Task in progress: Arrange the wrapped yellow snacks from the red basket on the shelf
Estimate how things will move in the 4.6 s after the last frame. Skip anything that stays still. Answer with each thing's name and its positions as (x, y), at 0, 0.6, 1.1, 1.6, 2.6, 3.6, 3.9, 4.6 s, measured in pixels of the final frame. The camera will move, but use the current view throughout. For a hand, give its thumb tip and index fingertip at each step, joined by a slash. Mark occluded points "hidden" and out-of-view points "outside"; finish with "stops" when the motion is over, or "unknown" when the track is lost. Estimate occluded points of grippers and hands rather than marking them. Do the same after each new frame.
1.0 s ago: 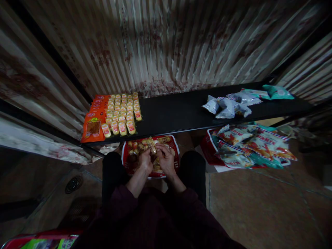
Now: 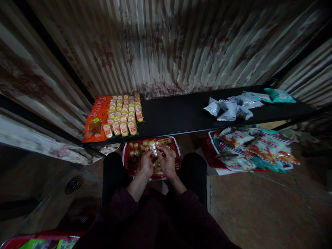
yellow wrapped snack with red label: (154, 151) (156, 151) (155, 146) (150, 132) (141, 118) (140, 118) (140, 118) (140, 120)
left hand: (153, 151)/(153, 150) (153, 152)/(153, 150) (154, 153)/(153, 148) (150, 146)/(149, 135) (143, 126)/(142, 122) (145, 125)/(142, 120) (145, 125)/(142, 120) (147, 131)/(147, 126)
right hand: (160, 152)/(157, 149) (161, 152)/(157, 151) (156, 152)/(155, 149) (151, 140)/(151, 134) (145, 125)/(145, 120) (145, 124)/(143, 118) (145, 124)/(143, 118) (149, 129)/(145, 123)

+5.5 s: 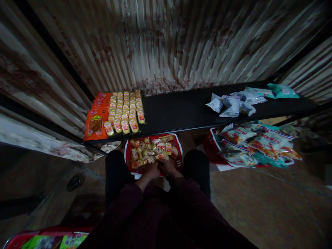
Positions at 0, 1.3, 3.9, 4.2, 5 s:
yellow wrapped snack with red label: (162, 157) (158, 155) (157, 152) (157, 154) (154, 154)
left hand: (158, 171)/(160, 167) (153, 151)/(153, 154) (157, 153)/(156, 153) (158, 153)/(156, 153) (153, 153)/(152, 154)
right hand: (160, 165)/(156, 165) (162, 155)/(162, 153) (159, 158)/(159, 153) stops

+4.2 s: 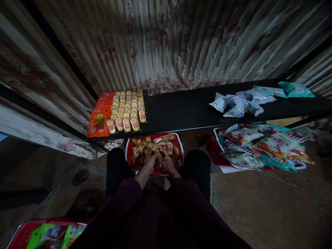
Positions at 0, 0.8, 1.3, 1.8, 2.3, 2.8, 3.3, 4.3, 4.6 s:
yellow wrapped snack with red label: (157, 152) (154, 153) (153, 155) (153, 154) (155, 154) (157, 152) (156, 149) (148, 126) (145, 122)
left hand: (158, 152)/(156, 152) (153, 151)/(152, 153) (150, 154)/(151, 153) (152, 154)/(152, 153) (155, 154)/(153, 153) (155, 156)/(154, 153) (154, 157)/(153, 150) (146, 139)/(146, 129) (145, 137)/(145, 127)

